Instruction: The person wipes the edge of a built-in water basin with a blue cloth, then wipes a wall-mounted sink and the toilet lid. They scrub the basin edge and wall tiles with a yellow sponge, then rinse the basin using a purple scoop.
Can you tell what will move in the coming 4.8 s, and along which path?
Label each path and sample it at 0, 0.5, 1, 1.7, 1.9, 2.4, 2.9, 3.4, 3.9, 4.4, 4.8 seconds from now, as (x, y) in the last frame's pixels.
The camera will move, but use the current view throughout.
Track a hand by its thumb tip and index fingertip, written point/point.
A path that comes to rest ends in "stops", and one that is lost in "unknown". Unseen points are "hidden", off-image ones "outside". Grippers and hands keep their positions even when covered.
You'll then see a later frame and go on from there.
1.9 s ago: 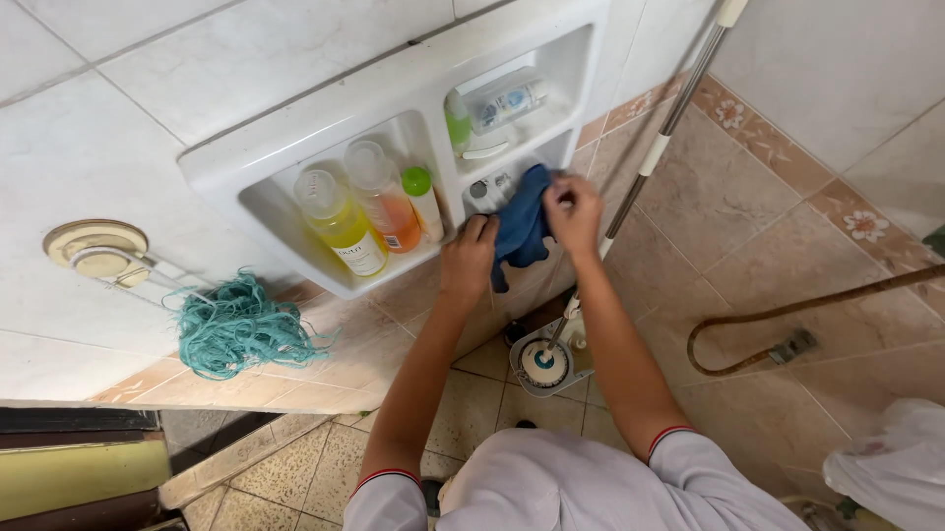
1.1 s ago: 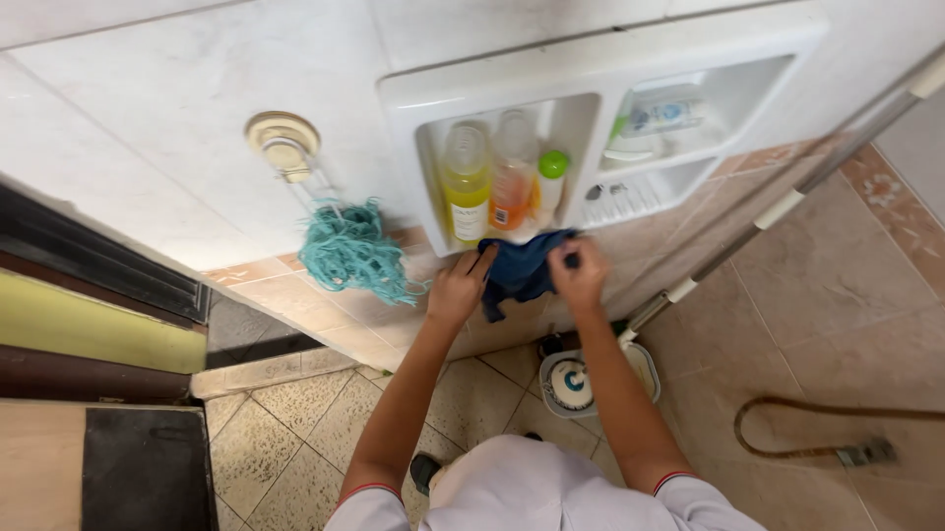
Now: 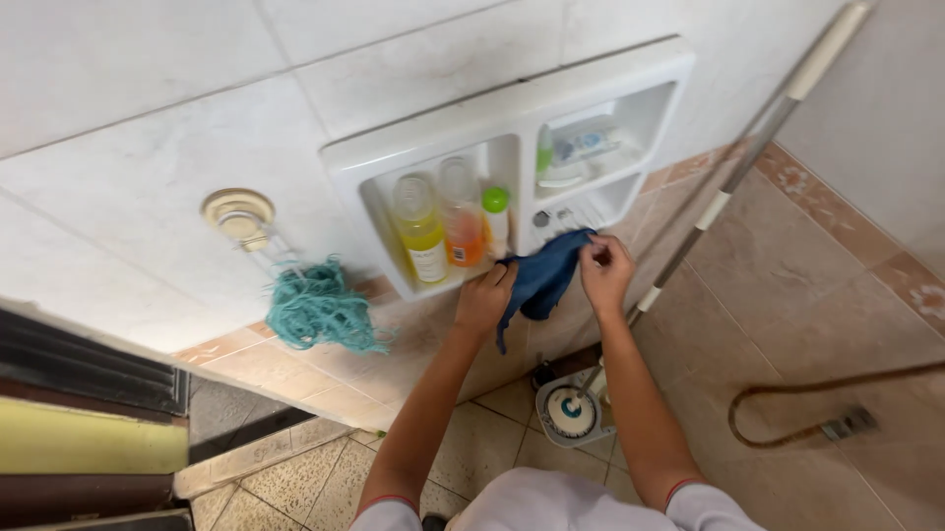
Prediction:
blue cloth: (543, 276) (577, 295) (711, 350) outside outside outside outside outside outside outside outside
left hand: (502, 276)/(515, 264) (558, 284)/(574, 274) (695, 327)/(709, 325) outside outside outside outside outside outside outside outside
right hand: (590, 245)/(589, 238) (592, 271)/(592, 270) (757, 367)/(766, 354) outside outside outside outside outside outside outside outside

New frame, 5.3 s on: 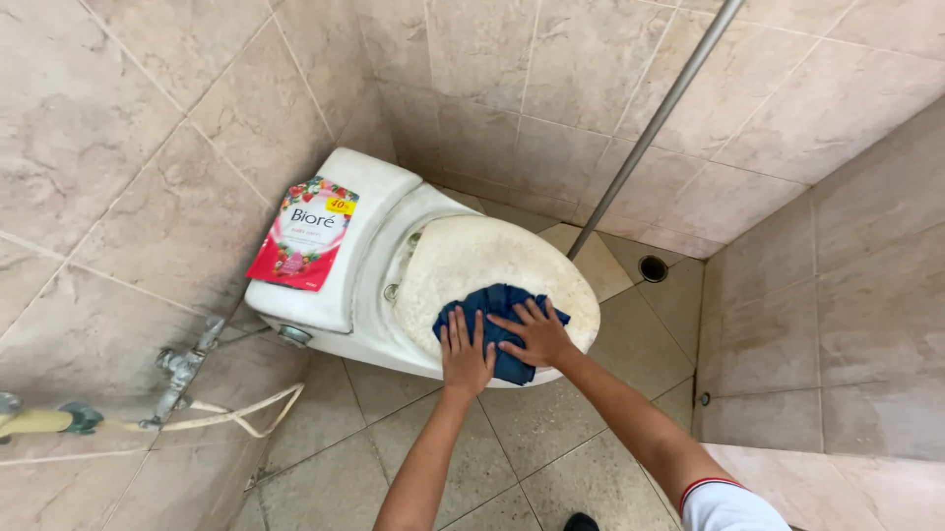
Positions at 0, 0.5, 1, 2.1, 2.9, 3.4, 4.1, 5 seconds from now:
blue cloth: (499, 322) (496, 316) (493, 286) (488, 318) (723, 338) outside outside outside
left hand: (494, 344)/(480, 310) (484, 326)/(479, 296) (486, 301)/(478, 270) (470, 336)/(476, 309) (701, 350)/(732, 323) (892, 273)/outside outside outside
right hand: (499, 344)/(488, 317) (491, 326)/(487, 297) (496, 301)/(494, 270) (496, 355)/(482, 334) (734, 362)/(739, 323) outside outside outside

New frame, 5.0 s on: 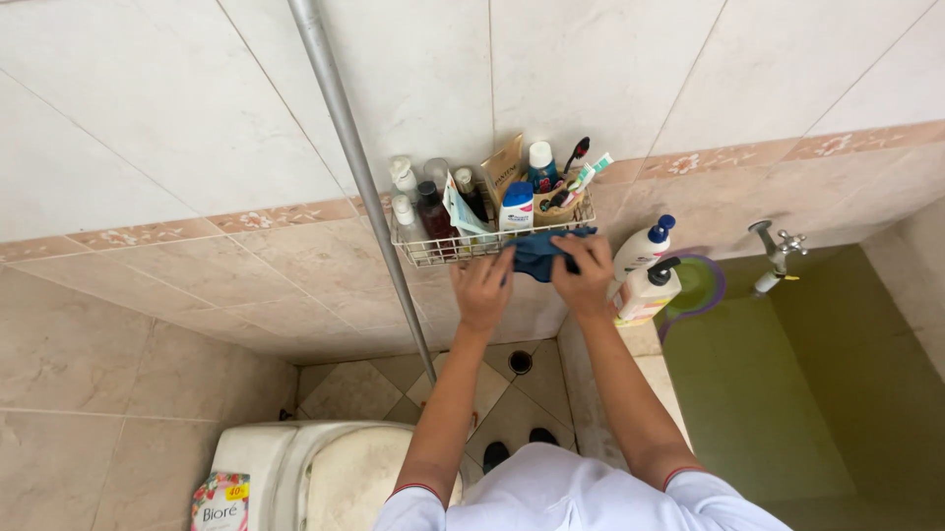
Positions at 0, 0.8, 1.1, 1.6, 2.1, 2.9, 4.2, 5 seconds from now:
blue cloth: (542, 252) (482, 273) (469, 279) (510, 272) (589, 264) (567, 279) (533, 300) (722, 476)
left hand: (506, 258)/(512, 248) (441, 267)/(455, 258) (446, 279)/(451, 265) (493, 272)/(497, 258) (563, 269)/(571, 259) (524, 266)/(543, 259) (497, 299)/(506, 290) (679, 468)/(717, 465)
right hand: (565, 249)/(552, 240) (509, 260)/(499, 260) (490, 264)/(474, 272) (526, 257)/(515, 264) (608, 254)/(599, 254) (590, 270)/(583, 268) (563, 282)/(552, 279) (738, 524)/(723, 477)

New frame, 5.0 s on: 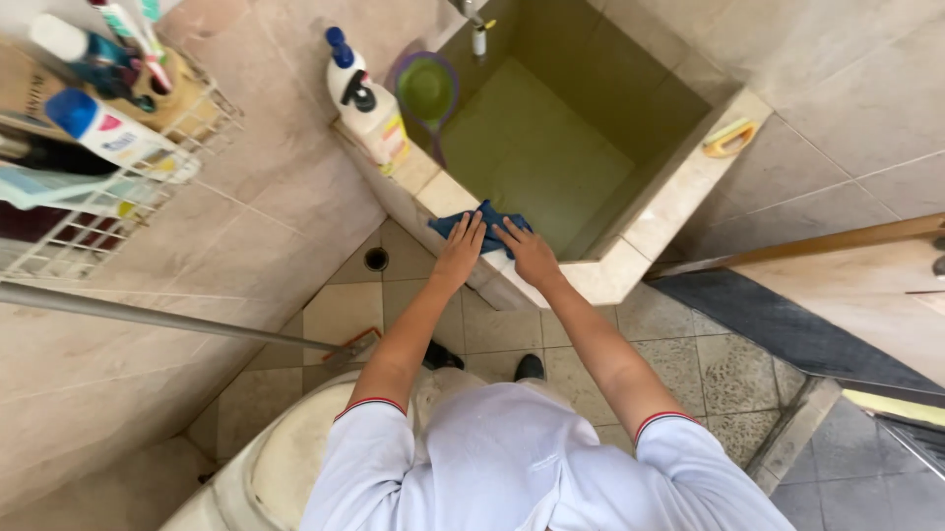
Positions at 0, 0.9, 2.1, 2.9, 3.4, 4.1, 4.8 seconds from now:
blue cloth: (486, 227) (464, 236) (413, 184) (431, 198) (435, 210) stops
yellow scrub brush: (728, 139) (728, 139) (728, 139) (728, 139) (728, 139) (715, 136) (714, 170)
left hand: (467, 246)/(485, 222) (440, 263)/(452, 229) (396, 184)/(411, 158) (426, 178)/(446, 154) (601, 179)/(630, 165) (705, 166)/(697, 153) (707, 188)/(695, 174)
right hand: (521, 252)/(491, 227) (477, 268)/(457, 238) (424, 207)/(415, 177) (468, 202)/(471, 160) (670, 188)/(677, 165) (726, 160)/(719, 145) (739, 168)/(729, 157)

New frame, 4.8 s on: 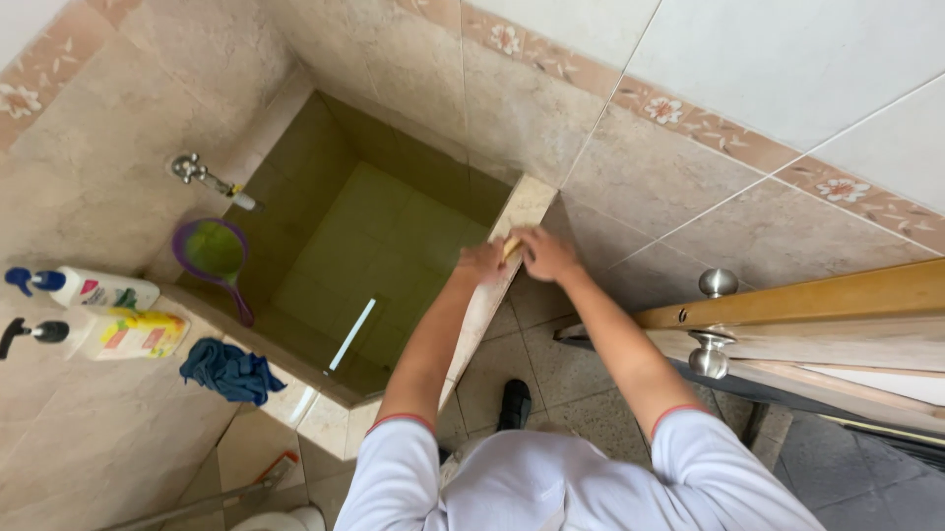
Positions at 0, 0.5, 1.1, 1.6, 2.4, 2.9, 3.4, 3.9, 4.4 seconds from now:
yellow scrub brush: (509, 248) (505, 240) (496, 251) (496, 265) (438, 352) (382, 371) (357, 389) (369, 382) (413, 374)
left hand: (509, 266)/(499, 253) (505, 264)/(491, 249) (494, 269)/(482, 257) (490, 287)/(480, 279) (429, 378)/(419, 376) (350, 407)/(351, 399) (317, 436)/(318, 419) (330, 421)/(329, 400) (384, 413)/(382, 399)
right hand: (517, 249)/(509, 237) (515, 240)/(513, 227) (506, 251)/(503, 242) (511, 270)/(506, 262) (446, 373)/(444, 361) (373, 409)/(375, 388) (342, 433)/(347, 410) (346, 430)/(355, 410) (404, 414)/(406, 401)

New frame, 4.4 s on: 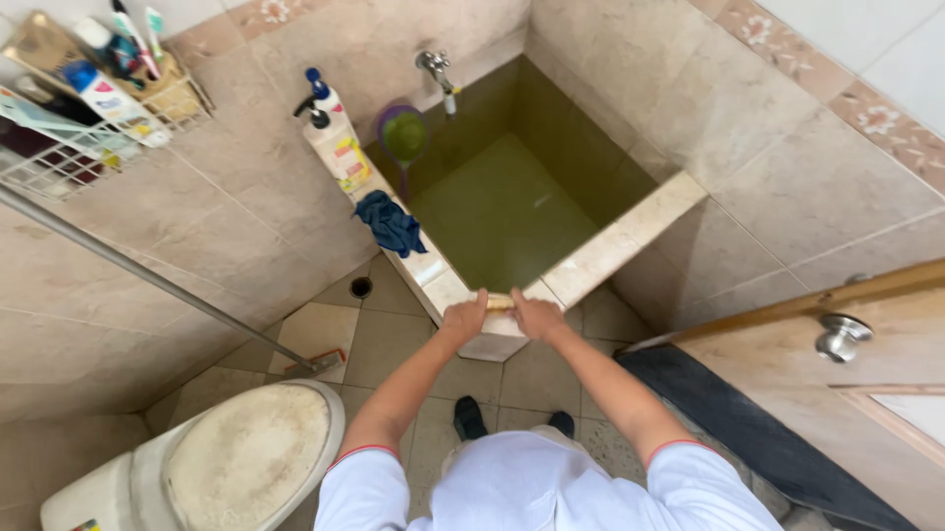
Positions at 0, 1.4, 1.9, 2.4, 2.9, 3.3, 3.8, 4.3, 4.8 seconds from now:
yellow scrub brush: (499, 304) (603, 282) (612, 254) (628, 228) (649, 228) (672, 218) (696, 212) (694, 202) (694, 202)
left hand: (482, 311)/(482, 299) (587, 288)/(580, 276) (606, 255)/(594, 257) (617, 232)/(610, 233) (642, 227)/(632, 232) (668, 222)/(654, 220) (684, 221)/(674, 214) (679, 210)/(668, 200) (677, 212)/(668, 198)
right hand: (511, 309)/(514, 301) (622, 289)/(618, 281) (618, 260)/(619, 253) (637, 231)/(638, 225) (657, 230)/(659, 221) (681, 221)/(679, 215) (708, 212)/(708, 205) (710, 201)/(705, 194) (711, 201)/(708, 194)

